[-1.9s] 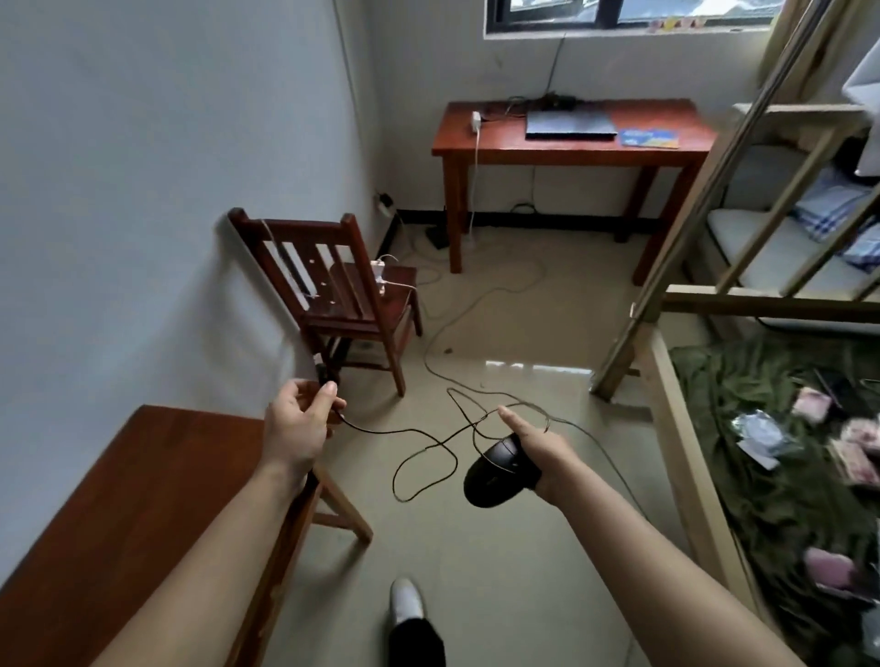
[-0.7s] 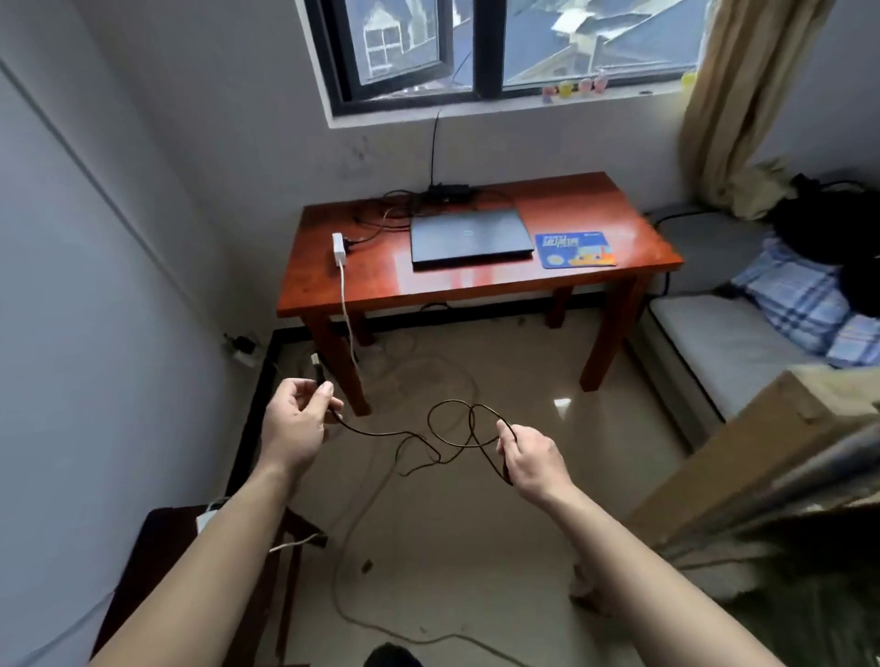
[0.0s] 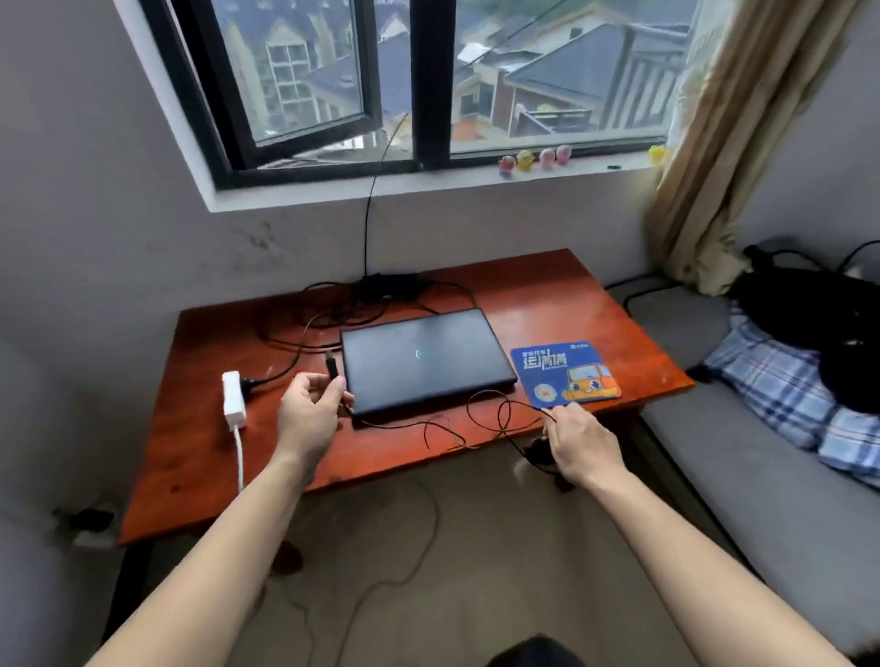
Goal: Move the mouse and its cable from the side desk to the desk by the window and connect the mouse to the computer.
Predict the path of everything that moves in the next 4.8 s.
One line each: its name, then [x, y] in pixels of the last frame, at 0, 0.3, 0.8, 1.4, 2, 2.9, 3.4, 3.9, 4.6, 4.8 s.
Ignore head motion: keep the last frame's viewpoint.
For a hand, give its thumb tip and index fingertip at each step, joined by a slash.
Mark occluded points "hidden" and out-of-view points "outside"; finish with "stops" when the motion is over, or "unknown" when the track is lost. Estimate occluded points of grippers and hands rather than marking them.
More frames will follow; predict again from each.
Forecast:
black wired mouse: [542, 452] [563, 392] [554, 351] [544, 349] [559, 325] [558, 330] [566, 358] [566, 358] [578, 339] [561, 355]
black mouse cable with USB plug: [433, 425] [460, 363] [485, 327] [490, 335] [501, 343] [512, 347] [520, 357] [531, 346] [480, 300] [468, 302]
left hand: [338, 378]/[335, 383] [381, 321]/[378, 323] [422, 286]/[421, 289] [421, 299]/[422, 304] [455, 312]/[451, 315] [503, 328]/[507, 330] [505, 341]/[511, 343] [522, 339]/[526, 348] [437, 288]/[441, 295] [426, 281]/[425, 294]
right hand: [545, 414]/[553, 427] [558, 350]/[563, 356] [537, 320]/[544, 323] [540, 362]/[563, 350] [551, 343]/[568, 319] [552, 341]/[559, 331] [573, 354]/[584, 347] [549, 351]/[576, 356] [566, 332]/[583, 343] [548, 353]/[574, 352]

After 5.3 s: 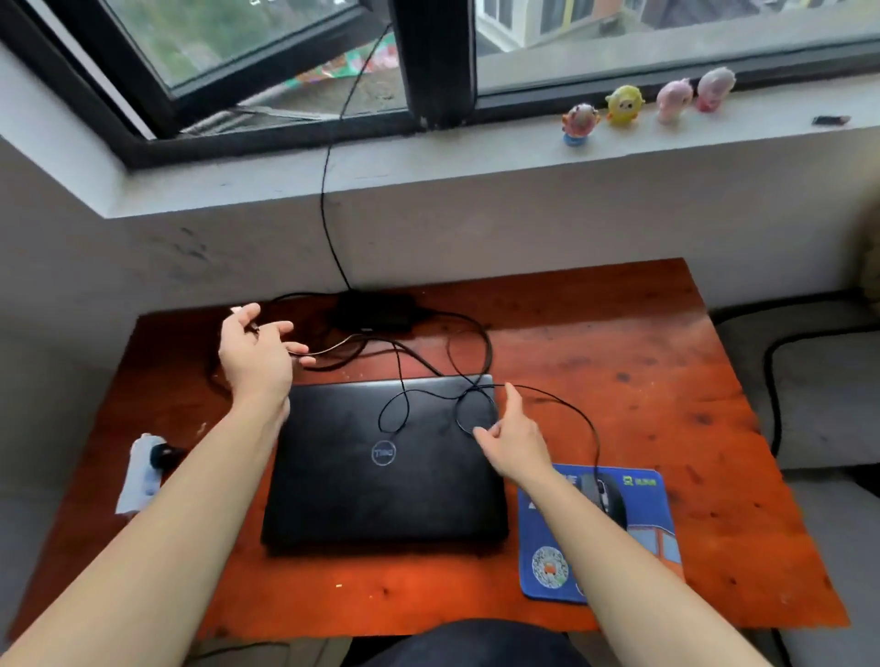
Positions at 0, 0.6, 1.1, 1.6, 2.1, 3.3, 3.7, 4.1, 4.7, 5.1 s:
black mouse cable with USB plug: [413, 391] [349, 378] [329, 345] [311, 355] [330, 357] [204, 409] [210, 425] [219, 429] [215, 421] [211, 418]
left hand: [268, 335]/[256, 310] [202, 338]/[187, 321] [210, 371]/[219, 382] [228, 420]/[242, 418] [239, 435]/[248, 438] [250, 464]/[257, 454] [254, 465]/[262, 456] [254, 471]/[262, 464] [255, 460]/[265, 453] [257, 453]/[268, 445]
right hand: [478, 427]/[512, 380] [447, 390]/[450, 409] [418, 368]/[454, 331] [330, 429]/[366, 395] stops

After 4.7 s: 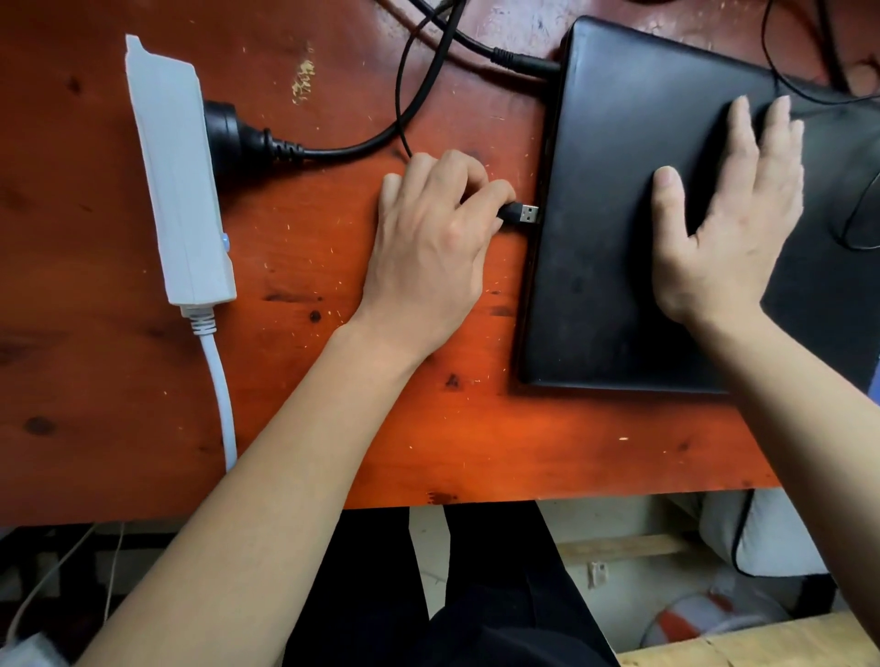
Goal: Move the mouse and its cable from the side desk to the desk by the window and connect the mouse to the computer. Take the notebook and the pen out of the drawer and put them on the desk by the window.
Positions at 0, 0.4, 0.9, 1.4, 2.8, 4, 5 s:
black mouse cable with USB plug: [403, 66] [401, 54] [422, 50] [435, 31] hidden hidden hidden
left hand: [485, 210]/[495, 195] [494, 195]/[499, 177] [508, 199]/[508, 193] [504, 203]/[493, 184] unknown

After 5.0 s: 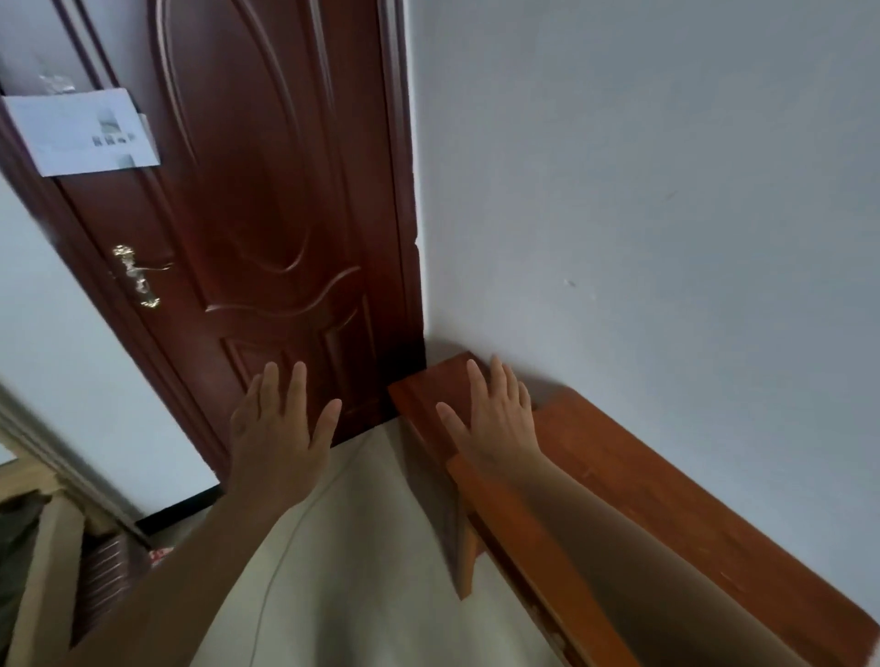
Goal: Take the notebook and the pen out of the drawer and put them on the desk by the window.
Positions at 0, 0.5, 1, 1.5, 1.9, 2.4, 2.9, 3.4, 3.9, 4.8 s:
wooden drawer: hidden hidden hidden hidden [412, 424] [417, 435] [413, 435] [397, 449] [393, 445] [391, 443]
left hand: [333, 405]/[299, 372] [375, 297]/[365, 278] [402, 313]/[398, 302] [412, 335]/[417, 325] [405, 376]/[404, 364] [399, 391]/[402, 398] [391, 390]/[394, 399] [375, 426]/[368, 421] [373, 433]/[371, 431] [374, 436]/[369, 433]
right hand: [442, 401]/[472, 358] [425, 334]/[456, 313] [449, 349]/[478, 345] [419, 383]/[450, 395] [407, 436]/[428, 460] [428, 476]/[457, 489] [426, 487]/[451, 500] [401, 517]/[417, 515] [409, 474]/[413, 477] [399, 462]/[406, 466]

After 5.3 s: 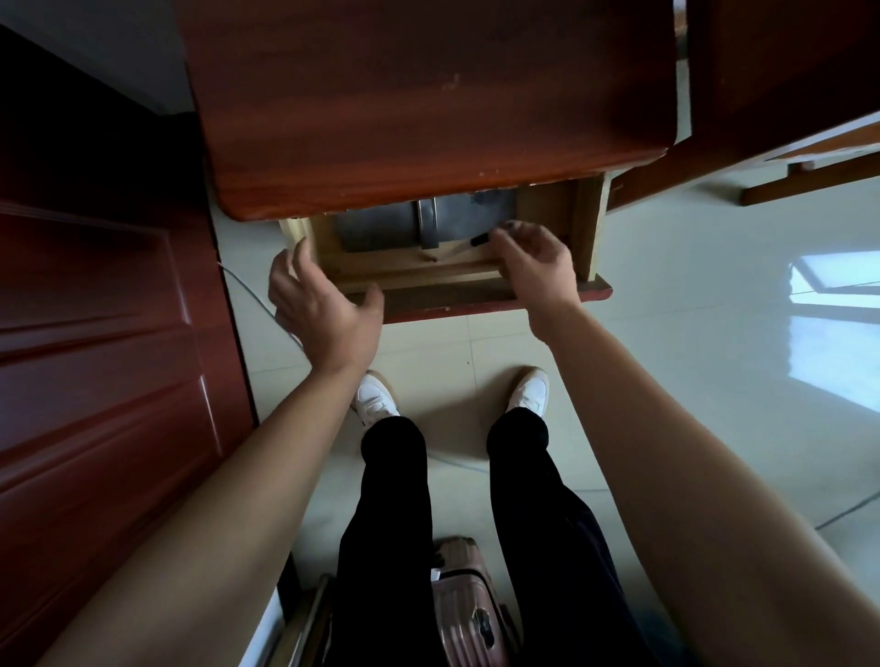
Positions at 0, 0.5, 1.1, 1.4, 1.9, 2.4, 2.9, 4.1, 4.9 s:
wooden drawer: [451, 272] [451, 272] [451, 272] [451, 272] [438, 261] [443, 234] [479, 206] hidden hidden
gray ring-bound notebook: [426, 221] [425, 224] [455, 249] [505, 302] [536, 320] [578, 298] [567, 289] hidden hidden
pen with black cap: [470, 243] [524, 289] [564, 290] [601, 386] [641, 408] [686, 390] [685, 376] hidden hidden
left hand: [373, 287]/[307, 246] [389, 251]/[332, 226] [398, 281]/[379, 292] [387, 304]/[387, 332] [404, 284]/[405, 293] [412, 247]/[416, 243] [405, 188]/[402, 205] unknown
right hand: [495, 232]/[498, 231] [500, 232]/[506, 219] [529, 225]/[550, 243] [597, 310]/[585, 325] [659, 327]/[627, 347] [710, 306]/[672, 334] [700, 290]/[664, 322] unknown

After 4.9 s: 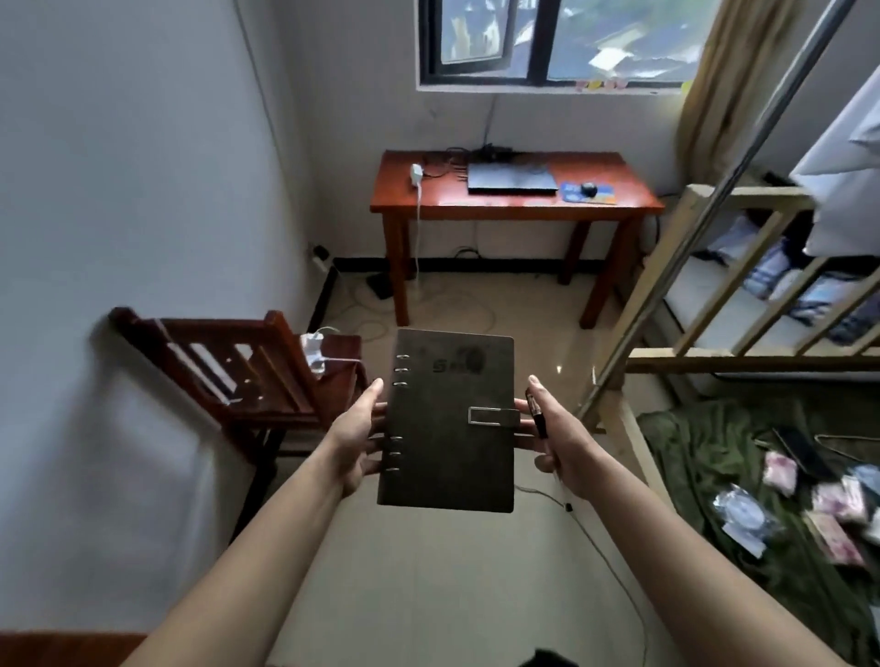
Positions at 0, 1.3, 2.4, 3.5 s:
gray ring-bound notebook: [450, 419] [546, 173] [611, 152] [606, 147]
pen with black cap: [542, 429] [580, 181] [634, 155] [598, 146]
left hand: [383, 380]/[406, 412] [519, 154]/[527, 170] [599, 142]/[602, 146] [566, 151]/[562, 160]
right hand: [529, 377]/[495, 406] [573, 169]/[566, 175] [626, 153]/[619, 159] [593, 145]/[592, 148]

